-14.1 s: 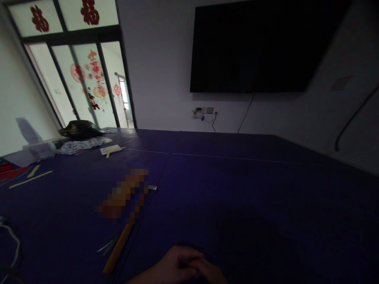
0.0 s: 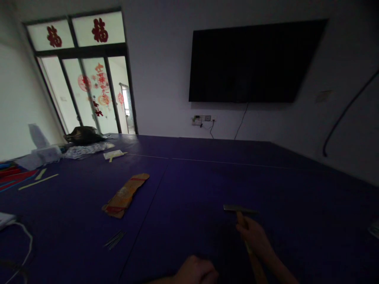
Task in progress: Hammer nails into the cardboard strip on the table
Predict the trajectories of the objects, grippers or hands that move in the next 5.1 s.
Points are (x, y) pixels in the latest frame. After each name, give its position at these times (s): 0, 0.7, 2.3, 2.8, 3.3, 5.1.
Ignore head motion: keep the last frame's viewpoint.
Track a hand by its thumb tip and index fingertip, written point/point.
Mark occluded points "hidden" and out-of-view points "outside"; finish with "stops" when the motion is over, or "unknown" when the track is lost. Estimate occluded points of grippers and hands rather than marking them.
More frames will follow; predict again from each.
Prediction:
wooden-handled hammer: (246, 233) (266, 233) (265, 234) hidden hidden (263, 236)
left hand: (218, 275)/outside (201, 256)/(195, 278) (199, 249)/(194, 272) stops
right hand: (236, 225)/(238, 228) (258, 231)/(262, 239) (261, 232)/(261, 236) unknown

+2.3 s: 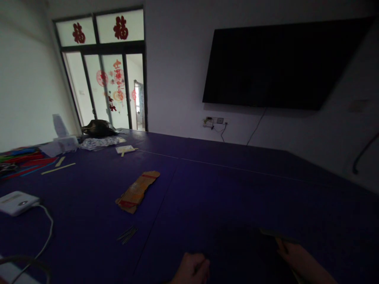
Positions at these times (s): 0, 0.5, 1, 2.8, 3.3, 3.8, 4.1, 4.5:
brown cardboard strip: (138, 191) (138, 191) (138, 191) hidden hidden (141, 189) (142, 187) (154, 182)

